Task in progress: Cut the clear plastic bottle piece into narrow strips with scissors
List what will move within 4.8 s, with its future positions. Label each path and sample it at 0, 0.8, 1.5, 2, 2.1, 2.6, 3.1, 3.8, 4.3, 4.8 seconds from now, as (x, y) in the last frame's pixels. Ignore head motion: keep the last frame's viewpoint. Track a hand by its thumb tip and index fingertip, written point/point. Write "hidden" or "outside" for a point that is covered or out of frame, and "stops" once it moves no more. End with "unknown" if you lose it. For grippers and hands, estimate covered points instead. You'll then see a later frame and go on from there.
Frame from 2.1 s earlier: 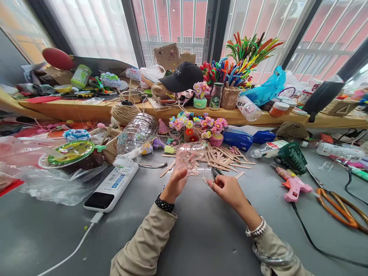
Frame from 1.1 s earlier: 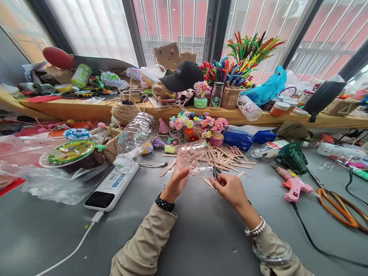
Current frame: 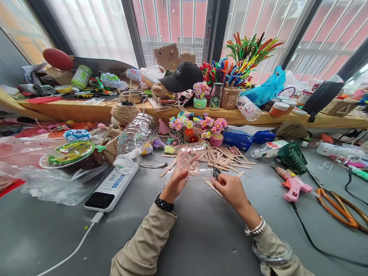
clear plastic bottle piece: (193, 159) (194, 160) (194, 160) (194, 160) (194, 160) (196, 162) (196, 162) (201, 166) (203, 168) (200, 166)
small scissors: (216, 173) (217, 173) (216, 173) (218, 172) (217, 172) (218, 173) (218, 171) (225, 165) (229, 164) (226, 169)
left hand: (187, 169)/(186, 146) (184, 164)/(192, 150) (187, 169)/(188, 147) (185, 168)/(189, 147) (185, 167)/(189, 146) (185, 167)/(190, 146) (184, 164)/(194, 149) (185, 158)/(199, 153) (185, 157)/(199, 154) (186, 162)/(195, 153)
right hand: (211, 178)/(224, 189) (213, 176)/(224, 188) (212, 178)/(223, 188) (213, 176)/(225, 188) (213, 176)/(225, 187) (213, 177)/(224, 188) (215, 175)/(224, 187) (219, 168)/(222, 183) stops

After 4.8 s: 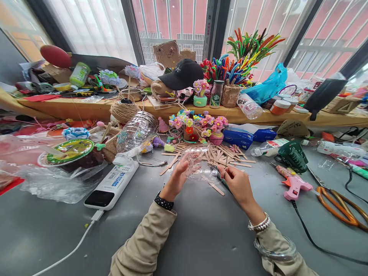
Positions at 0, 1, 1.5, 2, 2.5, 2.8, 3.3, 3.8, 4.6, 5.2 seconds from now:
right hand: (219, 167)/(223, 180) (215, 173)/(225, 184) (217, 171)/(225, 183) (215, 173)/(225, 183) (216, 175)/(225, 185) (218, 175)/(224, 184) (219, 171)/(225, 183) (219, 175)/(225, 183) (221, 171)/(228, 183) (221, 175)/(228, 183)

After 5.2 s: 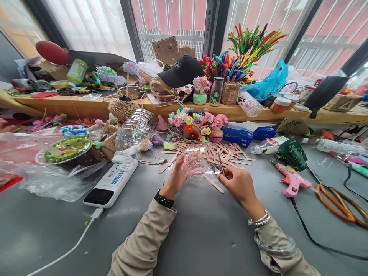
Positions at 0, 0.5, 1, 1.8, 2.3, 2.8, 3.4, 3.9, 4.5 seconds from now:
clear plastic bottle piece: (200, 161) (199, 161) (199, 161) (200, 162) (200, 162) (197, 157) (204, 160) (202, 160) (196, 154)
small scissors: (223, 168) (222, 168) (222, 168) (223, 168) (223, 167) (231, 161) (232, 165) (231, 166) (230, 163)
left hand: (183, 153)/(199, 153) (181, 153)/(198, 152) (183, 154)/(198, 153) (184, 154)/(199, 153) (183, 153)/(200, 154) (193, 161)/(187, 144) (204, 174)/(194, 144) (196, 162)/(190, 146) (196, 160)/(183, 143)
right hand: (220, 173)/(227, 180) (219, 171)/(228, 180) (220, 170)/(228, 180) (219, 172)/(227, 180) (221, 168)/(228, 180) (223, 162)/(223, 175) (220, 166)/(217, 168) (220, 167)/(217, 170) (220, 169)/(220, 177)

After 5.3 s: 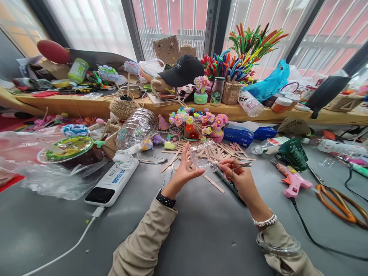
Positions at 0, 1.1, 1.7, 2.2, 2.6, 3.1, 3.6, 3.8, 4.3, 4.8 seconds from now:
clear plastic bottle piece: (204, 156) (199, 160) (198, 154) (194, 154) (196, 155) (201, 158) (201, 157) (201, 157) (202, 159) (200, 156)
small scissors: (239, 166) (235, 168) (246, 163) (218, 177) (217, 182) stops
left hand: (203, 169)/(187, 144) (191, 154)/(193, 149) (187, 157)/(191, 146) (193, 168)/(181, 138) (196, 173)/(181, 138) (202, 176)/(188, 140) (200, 174)/(186, 140) (201, 176)/(189, 140) (204, 178)/(190, 139) (200, 173)/(185, 140)
right hand: (220, 166)/(219, 166) (217, 168)/(219, 171) (230, 160)/(222, 166) (213, 174)/(211, 199) (205, 183)/(214, 205) (206, 180)/(218, 204) (207, 180)/(220, 205) (207, 181)/(220, 204) (206, 178)/(221, 202) (206, 175)/(218, 198)

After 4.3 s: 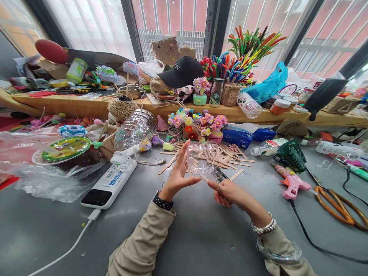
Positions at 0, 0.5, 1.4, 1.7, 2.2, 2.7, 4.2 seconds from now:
left hand: (202, 180)/(189, 141) (199, 175)/(184, 141) (200, 175)/(184, 141) (199, 177)/(186, 142) (195, 170)/(184, 140) (194, 172)/(184, 139) (192, 173)/(187, 140)

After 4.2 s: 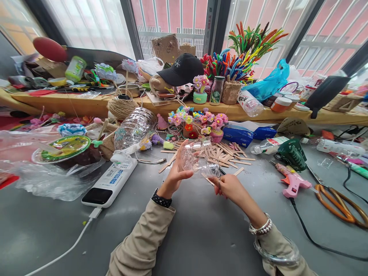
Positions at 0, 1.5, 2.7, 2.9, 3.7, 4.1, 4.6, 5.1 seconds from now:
left hand: (192, 171)/(187, 138) (196, 171)/(190, 140) (196, 170)/(192, 142) stops
right hand: (206, 175)/(216, 196) (211, 176)/(218, 197) (210, 176)/(219, 195) (210, 174)/(221, 196) (213, 177)/(221, 194) (213, 174)/(223, 194) (211, 174)/(226, 195) (213, 176)/(220, 194)

